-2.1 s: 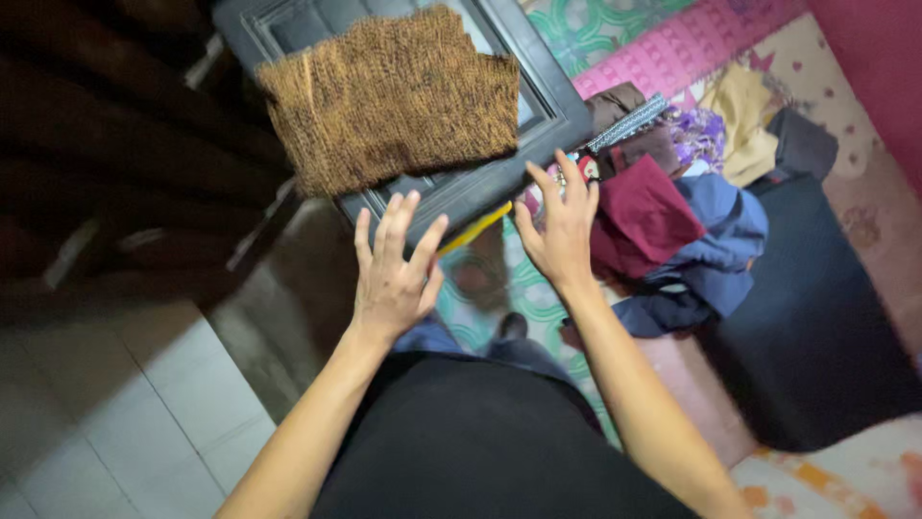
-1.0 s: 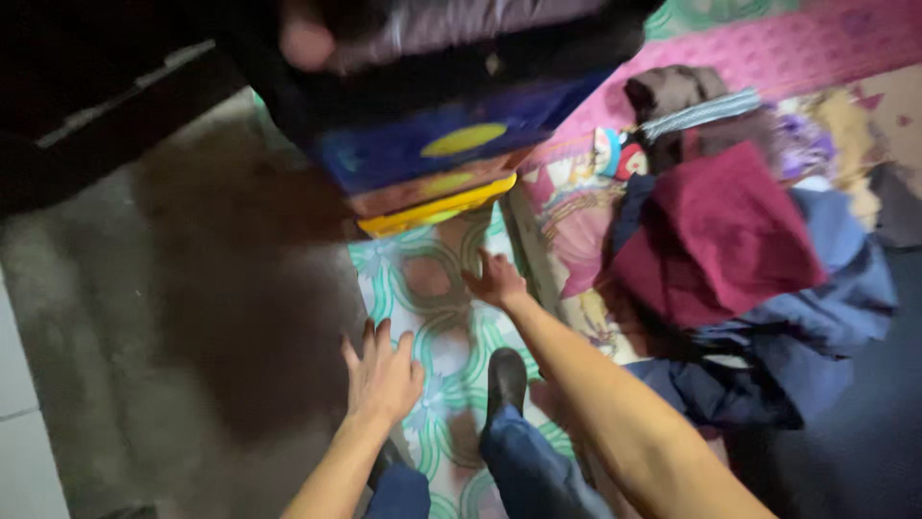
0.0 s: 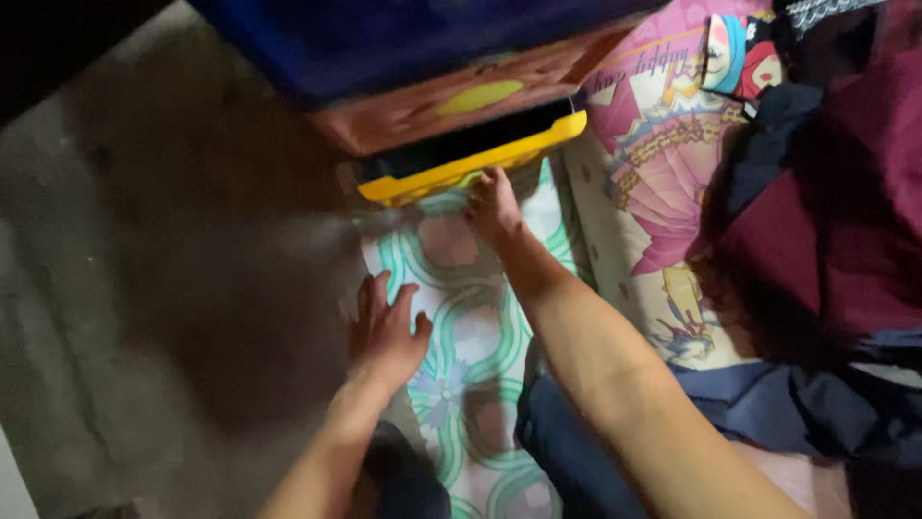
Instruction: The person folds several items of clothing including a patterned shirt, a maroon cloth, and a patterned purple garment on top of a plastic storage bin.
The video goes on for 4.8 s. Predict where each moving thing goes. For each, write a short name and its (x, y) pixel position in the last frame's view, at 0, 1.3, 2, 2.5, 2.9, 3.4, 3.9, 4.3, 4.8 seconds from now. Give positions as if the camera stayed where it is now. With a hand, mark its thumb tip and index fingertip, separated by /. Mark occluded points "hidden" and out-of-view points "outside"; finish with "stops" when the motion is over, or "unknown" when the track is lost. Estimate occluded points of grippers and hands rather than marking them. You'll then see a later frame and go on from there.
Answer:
brown patterned shirt: outside outside outside outside outside outside (505, 424) (472, 290) (458, 237)
yellow-fronted plastic drawer: (474, 163) (474, 267) stops

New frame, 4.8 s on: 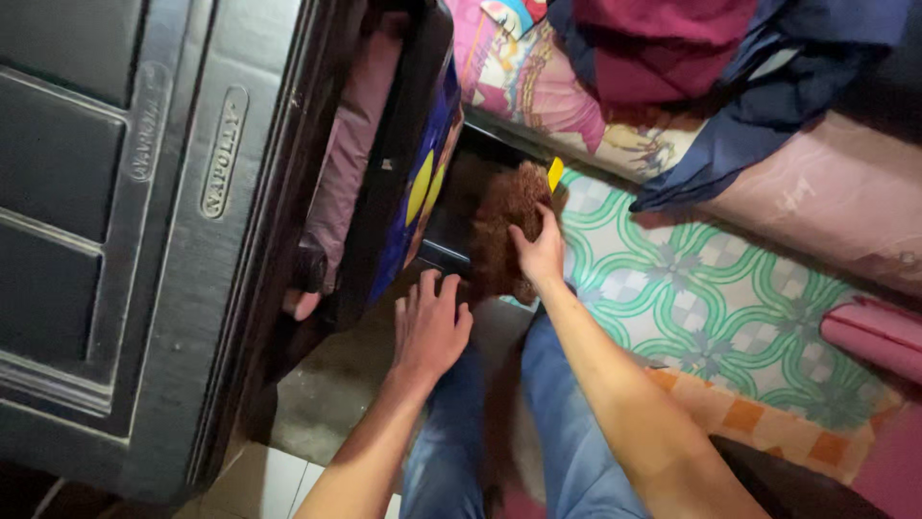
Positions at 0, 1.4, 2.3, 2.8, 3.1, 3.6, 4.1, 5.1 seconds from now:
maroon garment: (663, 43) (663, 43) (663, 43) (663, 43) (663, 43) (663, 43) (663, 43) outside

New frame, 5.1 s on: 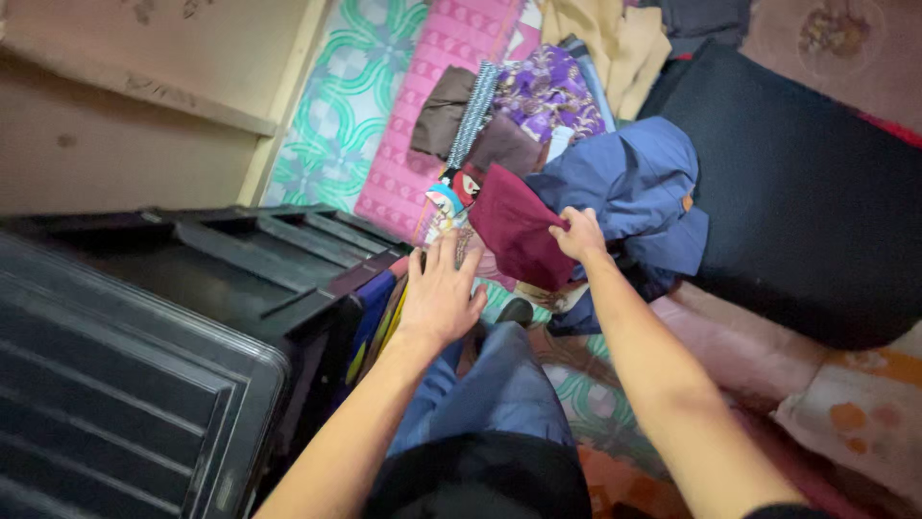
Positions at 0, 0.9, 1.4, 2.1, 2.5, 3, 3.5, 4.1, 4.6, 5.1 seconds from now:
maroon garment: (519, 228) (436, 359) (447, 480) outside outside outside outside outside outside outside
left hand: (482, 289)/(473, 241) (444, 419)/(433, 378) outside/(353, 513) outside outside outside outside outside outside outside
right hand: (551, 230)/(562, 220) (456, 436)/(462, 323) (531, 445)/(495, 425) (526, 502)/(522, 498) (670, 473)/(663, 459) outside outside outside outside outside

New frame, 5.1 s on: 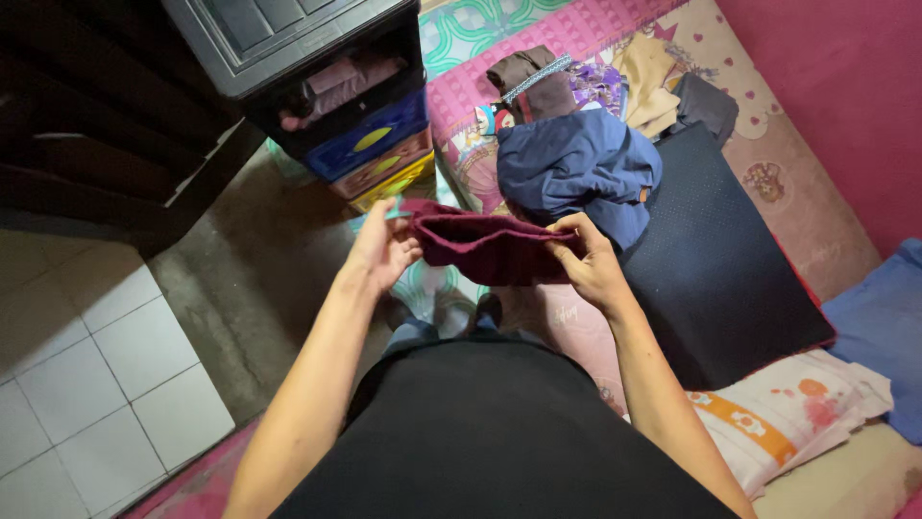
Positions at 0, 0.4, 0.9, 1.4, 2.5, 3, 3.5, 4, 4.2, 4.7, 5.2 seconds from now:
maroon garment: (491, 248) (499, 262) (478, 254) (435, 261) (375, 244) (385, 242) (404, 276) (394, 275) (382, 265) (415, 166) (417, 228)
left hand: (395, 198)/(425, 218) (446, 251)/(452, 240) (425, 233)/(425, 230) (411, 254)/(424, 240) (343, 243)/(344, 238) (348, 239)/(346, 226) (368, 260)/(366, 235) (346, 278)/(346, 266) (331, 247)/(347, 234) (396, 219)/(400, 217) (395, 190)/(394, 185)
right hand: (549, 245)/(553, 234) (553, 261)/(554, 238) (544, 260)/(568, 261) (443, 275)/(444, 251) (551, 246)/(566, 256) (405, 221)/(410, 188) (421, 258)/(416, 251) (453, 218)/(446, 216) (453, 226)/(449, 221) (484, 227)/(476, 211) (445, 201)/(455, 199)

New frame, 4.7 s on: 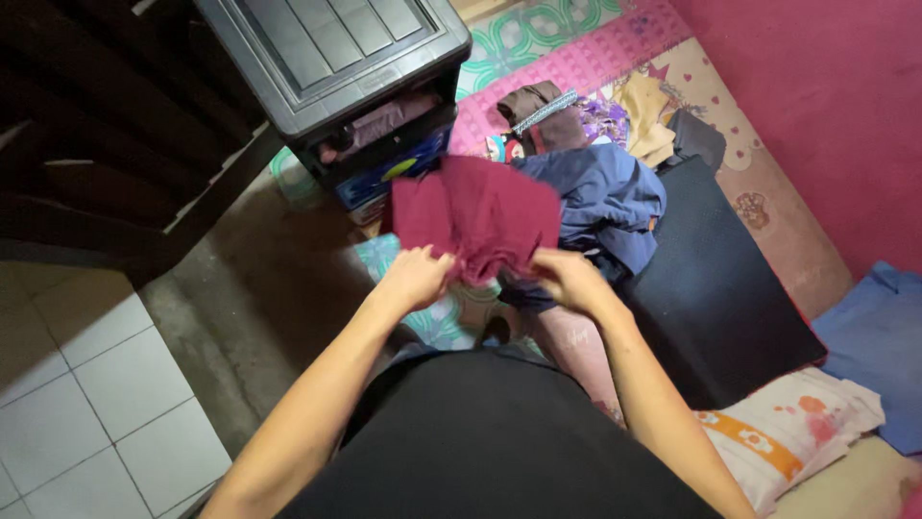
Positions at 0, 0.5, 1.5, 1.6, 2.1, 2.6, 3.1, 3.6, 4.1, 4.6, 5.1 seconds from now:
maroon garment: (473, 216) (479, 277) (305, 281) (278, 259) (144, 135) (198, 19) (169, 37) (223, 16) (277, 16) (220, 17) (207, 27)
left hand: (456, 269)/(457, 266) (465, 243)/(460, 237) (279, 279)/(280, 242) (250, 257)/(223, 212) (94, 109)/(93, 73) (163, 7)/outside (129, 59)/(104, 27) (249, 40)/outside (358, 19)/outside (205, 55)/(173, 11) (213, 64)/(180, 10)
right hand: (539, 274)/(533, 259) (504, 251)/(511, 248) (333, 291)/(320, 251) (312, 257)/(308, 228) (161, 111)/(153, 67) outside outside outside outside (244, 50)/(245, 2) (206, 33)/outside

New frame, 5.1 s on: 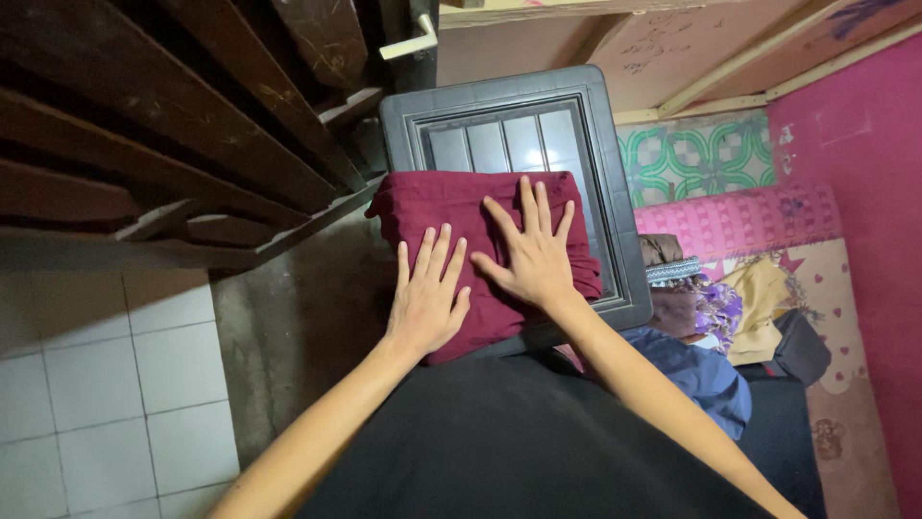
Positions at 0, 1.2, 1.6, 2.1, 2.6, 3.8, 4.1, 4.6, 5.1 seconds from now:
maroon garment: (478, 259) (489, 252) (494, 248) (528, 239) (483, 237) (473, 251) (479, 249) (552, 245) (506, 236)
left hand: (468, 293)/(462, 240) (475, 285)/(466, 231) (483, 281)/(475, 228) (526, 266)/(520, 212) (467, 255)/(458, 214) (467, 268)/(453, 220) (470, 265)/(454, 219) (528, 278)/(518, 229) (470, 268)/(453, 227)
right hand: (473, 259)/(490, 196) (561, 241)/(602, 199) (567, 234)/(594, 233) (678, 218)/(702, 216) (482, 281)/(488, 253) (527, 257)/(563, 210) (548, 256)/(574, 244) (670, 243)/(684, 234) (504, 276)/(516, 256)

